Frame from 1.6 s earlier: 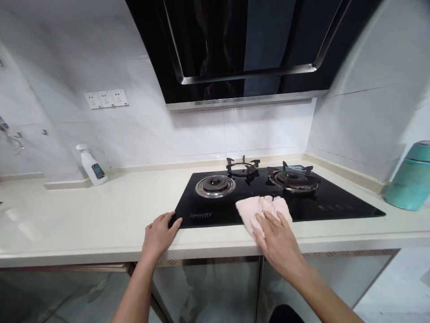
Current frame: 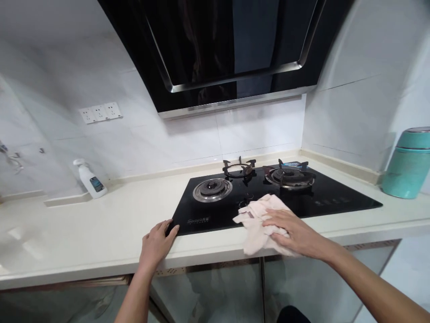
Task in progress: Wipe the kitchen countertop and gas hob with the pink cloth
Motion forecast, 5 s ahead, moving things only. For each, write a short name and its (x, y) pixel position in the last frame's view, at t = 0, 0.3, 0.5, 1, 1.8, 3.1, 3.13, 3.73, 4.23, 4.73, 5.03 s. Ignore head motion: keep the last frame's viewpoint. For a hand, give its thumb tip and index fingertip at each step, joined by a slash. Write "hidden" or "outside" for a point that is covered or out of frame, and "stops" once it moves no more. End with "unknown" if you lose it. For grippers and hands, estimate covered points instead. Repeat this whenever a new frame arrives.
pink cloth: (265, 224) (296, 212) (296, 208) (292, 193) (288, 197) (291, 196) (293, 197) (327, 195) (325, 201) (282, 222) (351, 208)
right hand: (273, 232)/(262, 226) (300, 222)/(291, 212) (297, 210)/(287, 204) (286, 191)/(280, 189) (285, 201)/(277, 188) (294, 196)/(293, 191) (297, 196)/(297, 191) (329, 194)/(335, 190) (324, 203)/(319, 197) (285, 225)/(284, 215) (348, 210)/(352, 204)

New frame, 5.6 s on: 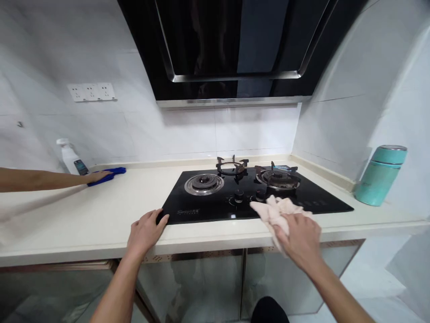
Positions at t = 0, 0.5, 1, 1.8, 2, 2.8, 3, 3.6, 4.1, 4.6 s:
pink cloth: (282, 218) (193, 234) (292, 231) (253, 233) (209, 238) (186, 247) (190, 243) (211, 243) (143, 248) (123, 247)
left hand: (166, 215)/(162, 210) (164, 217)/(163, 211) (164, 216)/(161, 210) (166, 217)/(164, 212) (167, 217)/(164, 212) (186, 246)/(182, 219) (193, 258)/(186, 223) (225, 265)/(214, 226) (147, 252)/(141, 231) (126, 236)/(120, 229)
right hand: (278, 223)/(283, 218) (199, 262)/(193, 236) (306, 244)/(302, 223) (264, 247)/(256, 223) (220, 258)/(214, 228) (183, 262)/(175, 232) (209, 231)/(203, 218) (229, 221)/(225, 218) (225, 227)/(223, 218) (223, 224)/(220, 217)

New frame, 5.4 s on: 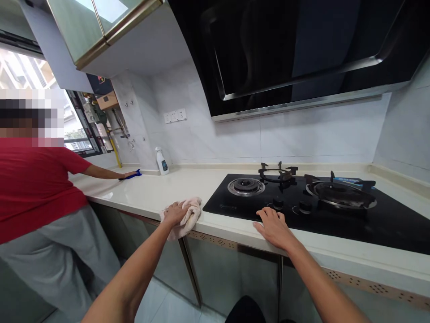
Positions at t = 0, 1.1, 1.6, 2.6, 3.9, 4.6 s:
pink cloth: (184, 218) (234, 222) (190, 207) (224, 226) (195, 222) (233, 233)
left hand: (187, 210)/(183, 205) (248, 214)/(245, 204) (198, 198)/(195, 194) (222, 225)/(220, 218) (192, 218)/(191, 214) (237, 228)/(231, 218)

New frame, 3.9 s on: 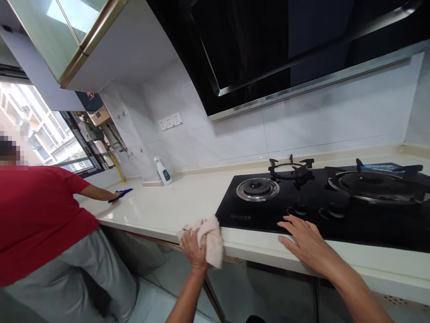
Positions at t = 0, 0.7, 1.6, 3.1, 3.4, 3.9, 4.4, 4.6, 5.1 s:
pink cloth: (205, 239) (252, 250) (246, 227) (273, 234) (291, 237) (243, 217) (243, 220) (249, 230) (266, 237)
left hand: (201, 235)/(199, 229) (255, 245)/(247, 231) (251, 212)/(247, 206) (224, 208)/(226, 204) (226, 208)/(225, 203) (225, 209)/(226, 204) (223, 209)/(226, 204) (221, 212)/(228, 207) (220, 211)/(227, 206)
right hand: (281, 237)/(277, 225) (286, 229)/(278, 224) (283, 230)/(277, 224) (264, 225)/(261, 214) (281, 227)/(278, 214) (236, 205)/(235, 201) (236, 212)/(236, 204) (245, 221)/(242, 209) (260, 236)/(255, 218)

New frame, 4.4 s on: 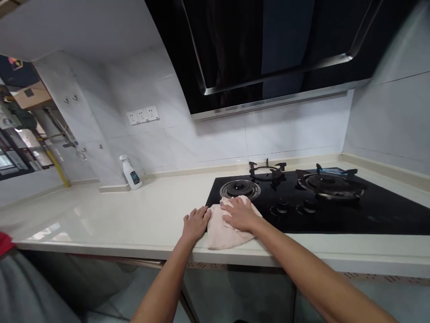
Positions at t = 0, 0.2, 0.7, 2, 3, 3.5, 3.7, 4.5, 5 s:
pink cloth: (230, 224) (238, 234) (256, 240) (227, 241) (300, 246) (325, 245) (325, 243) (324, 242) (317, 244)
left hand: (208, 214)/(210, 209) (206, 218)/(212, 212) (204, 217)/(210, 211) (204, 217)/(209, 210) (201, 214)/(207, 211) (244, 225)/(240, 215) (246, 229)/(240, 218) stops
right hand: (223, 217)/(221, 208) (234, 225)/(229, 213) (251, 239)/(244, 221) (212, 254)/(216, 230) (295, 261)/(290, 231) (316, 237)/(316, 230) (319, 239)/(317, 232) (320, 242)/(318, 232) (309, 235)/(307, 228)

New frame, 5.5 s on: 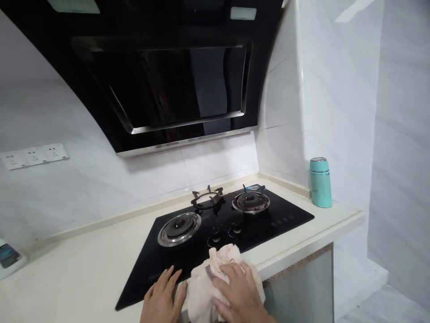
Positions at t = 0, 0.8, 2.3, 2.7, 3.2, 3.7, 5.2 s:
pink cloth: (218, 285) (277, 245) (212, 283) (205, 278) (203, 279) (212, 265) (133, 315)
left hand: (181, 289)/(182, 273) (184, 284)/(182, 273) (183, 286)/(183, 274) (177, 286)/(180, 269) (179, 287)/(179, 270) (227, 265)/(216, 253) (148, 308)/(137, 311)
right hand: (214, 302)/(214, 283) (265, 227)/(264, 225) (198, 275)/(193, 271) (189, 263)/(189, 261) (220, 249)/(218, 248) (237, 247)/(240, 249) (239, 250)/(237, 244)

